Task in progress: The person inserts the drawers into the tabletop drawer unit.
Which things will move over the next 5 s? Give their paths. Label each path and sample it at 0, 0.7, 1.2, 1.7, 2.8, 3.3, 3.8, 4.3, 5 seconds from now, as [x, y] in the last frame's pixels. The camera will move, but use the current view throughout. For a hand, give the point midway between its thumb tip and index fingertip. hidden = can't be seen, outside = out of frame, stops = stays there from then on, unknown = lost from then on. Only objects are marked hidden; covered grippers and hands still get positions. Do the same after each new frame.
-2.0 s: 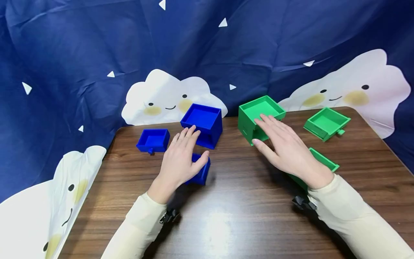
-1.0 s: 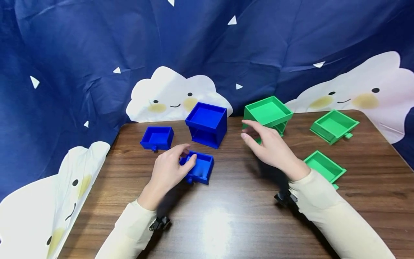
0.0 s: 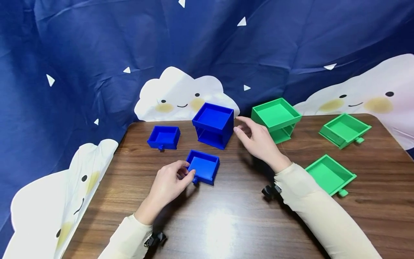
small blue drawer: [202, 167] [202, 167] [202, 167] [200, 166] [199, 165] [201, 160] [202, 155] [204, 150] [205, 149]
left hand: [197, 170] [197, 180] [199, 182] [201, 184] [202, 179] [203, 172] [204, 167] [206, 162] [207, 161]
right hand: [241, 123] [234, 121] [231, 119] stops

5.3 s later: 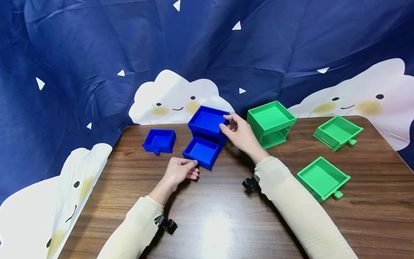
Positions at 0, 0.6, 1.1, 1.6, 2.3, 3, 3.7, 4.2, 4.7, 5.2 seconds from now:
small blue drawer: [201, 153] [201, 151] [202, 150] [203, 149] [204, 146] [206, 145] stops
left hand: [203, 163] [203, 162] [204, 161] [206, 158] [209, 154] [210, 150] [212, 147] [210, 146] [194, 149] [187, 150]

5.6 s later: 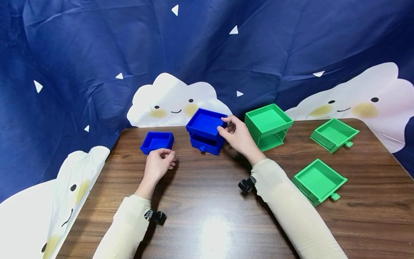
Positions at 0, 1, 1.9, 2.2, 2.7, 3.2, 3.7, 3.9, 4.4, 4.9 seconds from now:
left hand: [180, 153] [166, 154] [160, 154] [159, 154] [160, 154] [162, 154] [162, 153] [161, 153] [163, 154] [165, 156]

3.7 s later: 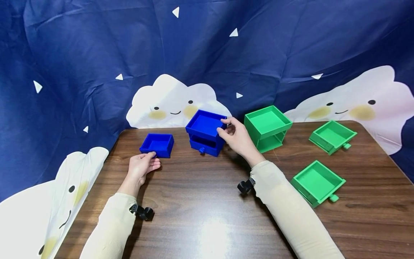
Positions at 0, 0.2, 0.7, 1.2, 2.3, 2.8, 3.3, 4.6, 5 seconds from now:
small blue drawer: [157, 145] [158, 146] [159, 147] [162, 147] [170, 150] [174, 151] [179, 150] [192, 150] [194, 151]
left hand: [161, 154] [161, 154] [162, 155] [164, 157] [171, 160] [176, 161] [181, 161] [194, 161] [196, 161]

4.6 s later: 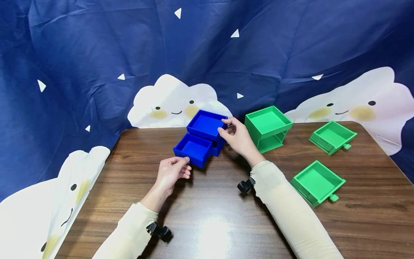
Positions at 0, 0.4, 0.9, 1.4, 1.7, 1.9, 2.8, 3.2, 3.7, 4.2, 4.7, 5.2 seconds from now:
small blue drawer: [193, 150] [195, 151] [196, 150] [197, 149] [197, 148] [198, 147] [200, 143] [201, 142] stops
left hand: [195, 161] [197, 161] [198, 160] [199, 159] [200, 158] [201, 157] [205, 150] [206, 147] [208, 145] stops

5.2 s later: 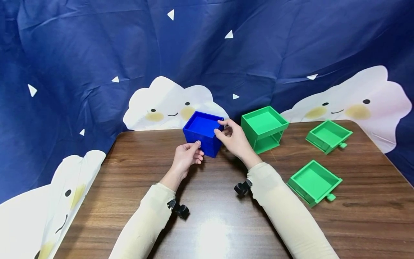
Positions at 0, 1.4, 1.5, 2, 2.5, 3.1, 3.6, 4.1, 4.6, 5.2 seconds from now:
left hand: [206, 145] [218, 160] [219, 161] [224, 162] [229, 159] [236, 151] [244, 146] [252, 137] [254, 127] [257, 121]
right hand: [221, 127] [221, 127] [221, 127] [223, 126] [229, 132] [237, 138] [247, 141] [261, 144] [269, 149] [284, 153]

